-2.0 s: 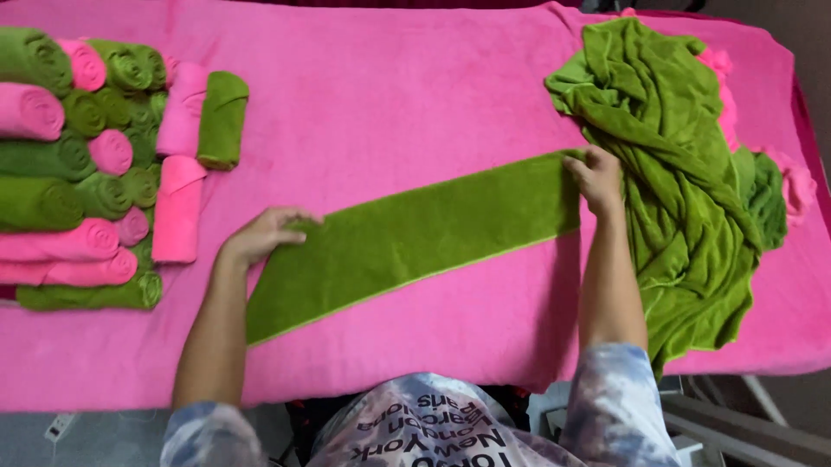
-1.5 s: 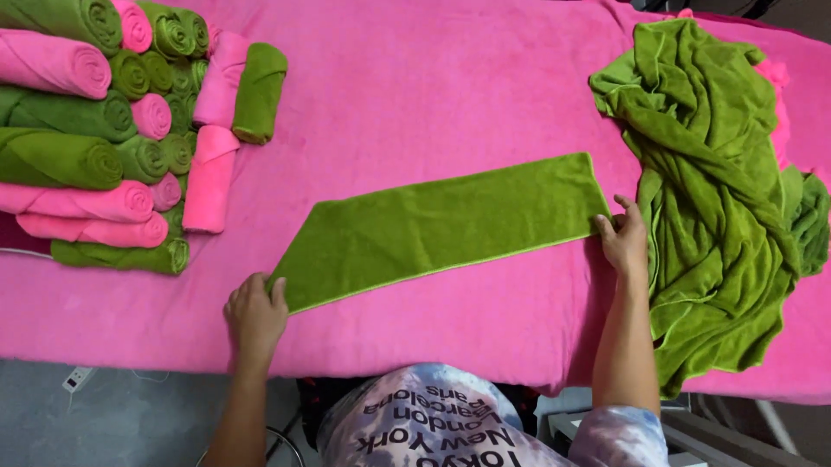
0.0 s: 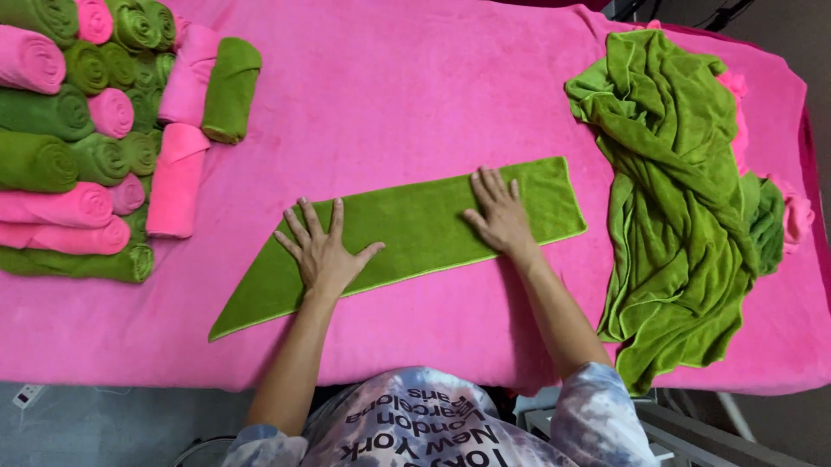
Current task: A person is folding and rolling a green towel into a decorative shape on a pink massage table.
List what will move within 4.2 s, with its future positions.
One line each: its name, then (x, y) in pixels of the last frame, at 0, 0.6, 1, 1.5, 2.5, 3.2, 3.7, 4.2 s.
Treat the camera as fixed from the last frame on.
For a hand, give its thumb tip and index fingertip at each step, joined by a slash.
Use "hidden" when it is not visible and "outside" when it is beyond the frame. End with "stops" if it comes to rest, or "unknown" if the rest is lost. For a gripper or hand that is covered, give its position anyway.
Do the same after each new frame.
green towel: (415, 231) (416, 228) (413, 230) (395, 231) (370, 242) (366, 241) stops
left hand: (383, 247)/(338, 201) (337, 262)/(282, 231) (309, 278)/(256, 256) (500, 250)/(491, 189) (428, 188)/(427, 178) (428, 204)/(419, 177) (457, 228)/(452, 190) (451, 234)/(440, 197)
right hand: (460, 208)/(470, 174) (526, 183)/(549, 154) (543, 183)/(568, 176) (544, 181)/(554, 182) (448, 253)/(443, 235) (481, 176)/(472, 163) (458, 206)/(471, 174) (451, 221)/(470, 182)

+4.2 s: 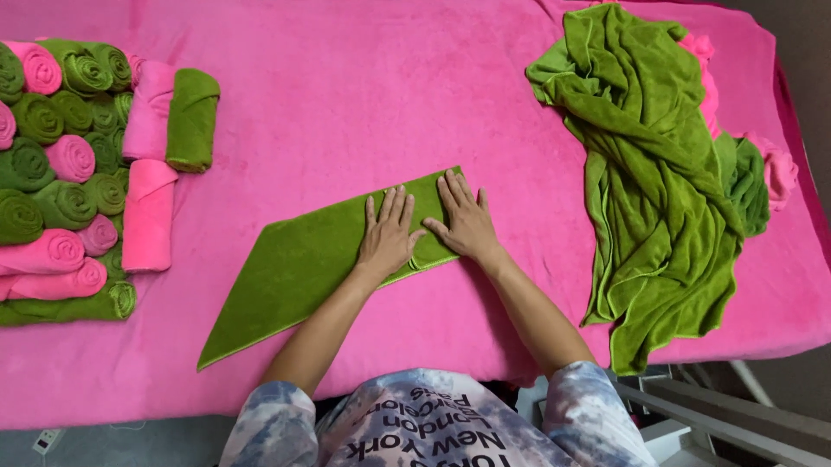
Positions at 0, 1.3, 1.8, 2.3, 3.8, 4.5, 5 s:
green towel: (340, 253) (355, 255) (371, 250) (374, 248) (357, 258) (354, 259) (348, 261)
left hand: (426, 233)/(411, 197) (412, 173)/(421, 174) (464, 175)/(463, 183) (445, 183)/(448, 185) (407, 186)/(417, 191) (396, 196)/(402, 199) (375, 205)/(393, 200)
right hand: (423, 220)/(438, 179) (467, 223)/(486, 215) (473, 230)/(484, 219) (458, 238)/(459, 232) (440, 243)/(439, 235) (416, 250)/(415, 242) (398, 261)/(405, 246)

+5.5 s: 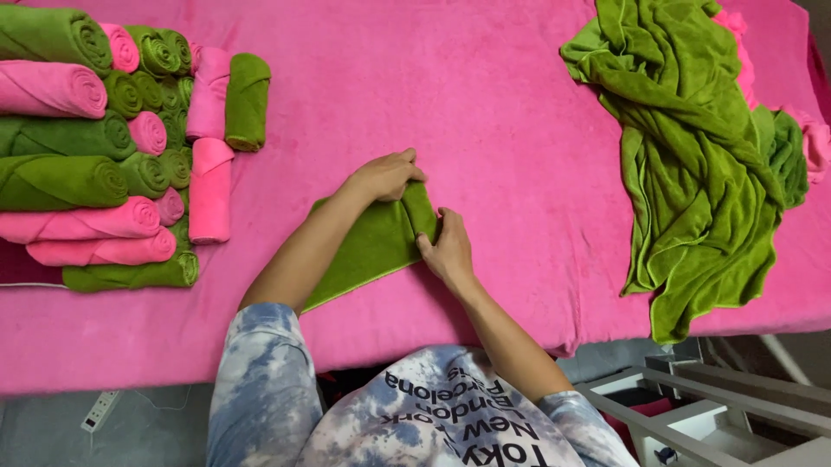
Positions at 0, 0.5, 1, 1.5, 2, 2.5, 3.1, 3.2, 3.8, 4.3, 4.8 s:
green towel: (379, 239) (357, 243) (355, 242) (335, 249) (333, 250) (317, 252) (320, 245) (340, 248) (433, 206) (427, 223) (424, 233)
left hand: (403, 186)/(422, 187) (382, 195)/(382, 191) (382, 198)/(393, 193) (362, 205)/(352, 202) (328, 221)/(349, 201) (321, 222)/(313, 214) (306, 231)/(320, 210) (318, 236)/(326, 212) (406, 202)/(399, 190) (387, 238)/(401, 214) (400, 251)/(400, 216)
right hand: (420, 238)/(439, 210) (399, 250)/(395, 237) (390, 246)/(403, 217) (363, 257)/(362, 241) (352, 262)/(372, 234) (335, 267)/(331, 251) (325, 280)/(341, 252) (349, 274)/(356, 246) (448, 210)/(447, 193) (443, 244)/(450, 216) (450, 247)/(453, 232)

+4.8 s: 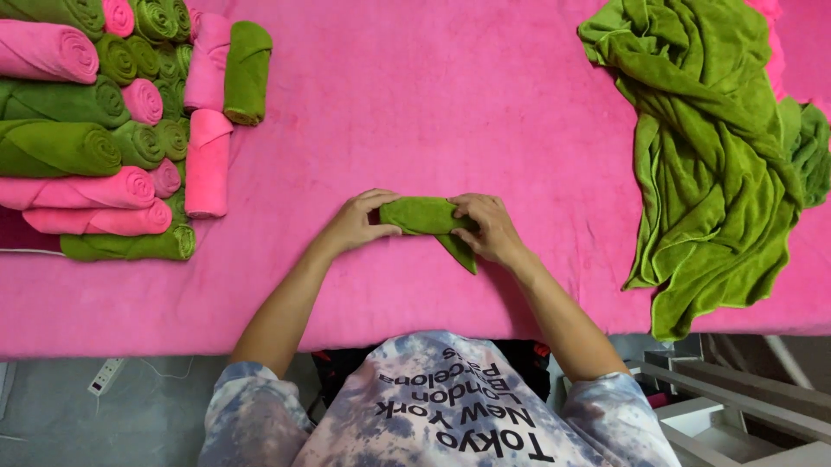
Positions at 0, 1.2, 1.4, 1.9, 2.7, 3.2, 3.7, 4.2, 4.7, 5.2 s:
green towel: (426, 217) (431, 227) (430, 227) (428, 227) (424, 224) (423, 226) (425, 225) (429, 223) (428, 233) (428, 200)
left hand: (400, 234)/(402, 197) (468, 226)/(483, 215) (469, 226)/(481, 220) (465, 235)/(471, 229) (460, 230)/(465, 227) (458, 214)/(473, 219) (455, 237)/(464, 196) (461, 242)/(467, 197) (451, 254)/(422, 216) (416, 159)/(396, 141)
right hand: (452, 232)/(456, 216) (477, 247)/(473, 240) (480, 243)/(475, 235) (473, 242)/(470, 235) (473, 227)/(480, 225) (463, 227)/(469, 216) (474, 219)/(473, 225) (474, 211)/(469, 220) (463, 222)/(462, 210) (419, 154)/(427, 142)

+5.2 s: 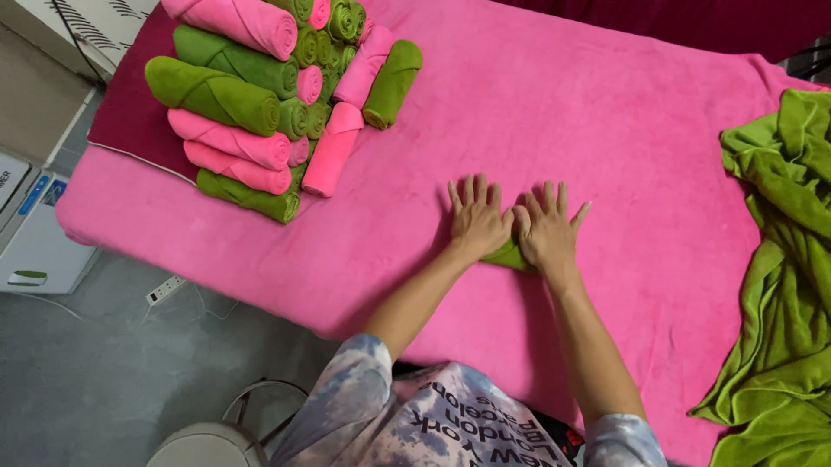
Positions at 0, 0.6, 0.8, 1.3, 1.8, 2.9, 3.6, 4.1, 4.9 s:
green towel: (508, 250) (495, 281) (494, 292) (488, 287) (492, 285) (503, 282) (497, 279) (501, 282) (502, 285)
left hand: (511, 209)/(496, 186) (475, 307)/(488, 257) (472, 316)/(484, 271) (472, 305)/(471, 254) (489, 312)/(494, 264) (486, 287)/(486, 260) (456, 276)/(453, 271) stops
right hand: (515, 205)/(525, 196) (497, 310)/(509, 262) (502, 319)/(506, 277) (492, 295)/(513, 270) (493, 294)/(515, 266) (530, 295)/(534, 270) (520, 283)/(527, 269) (475, 271)/(483, 268) (477, 276)/(482, 284)

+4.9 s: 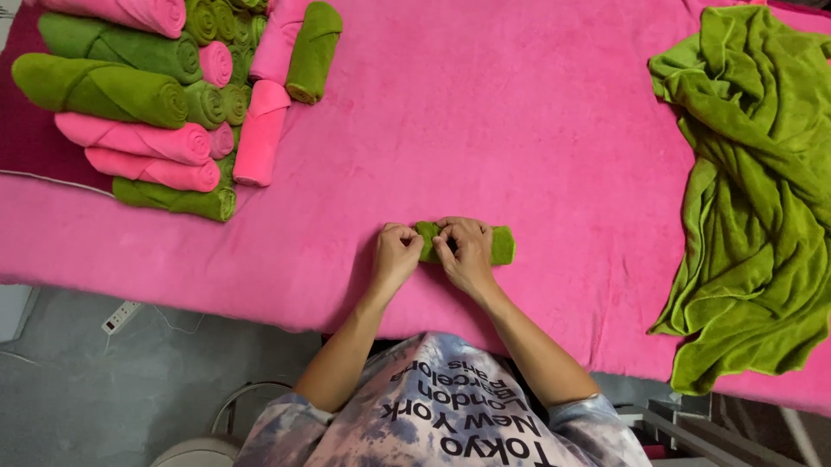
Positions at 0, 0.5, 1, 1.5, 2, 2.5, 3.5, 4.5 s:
green towel: (462, 243) (462, 243) (461, 242) (461, 246) (458, 245) (467, 242) (462, 228) (395, 125)
left hand: (419, 240)/(418, 241) (411, 233)/(414, 239) (419, 235)/(414, 239) (408, 243)/(412, 251) (458, 267)/(447, 224) (450, 244)/(447, 222) (457, 267)/(451, 252) (390, 162)/(366, 121)
right hand: (435, 237)/(442, 244) (436, 237)/(442, 242) (436, 235)/(443, 241) (437, 241)/(444, 247) (462, 245)/(475, 224) (487, 238)/(497, 213) (494, 241)/(504, 214) (534, 206)/(532, 195)

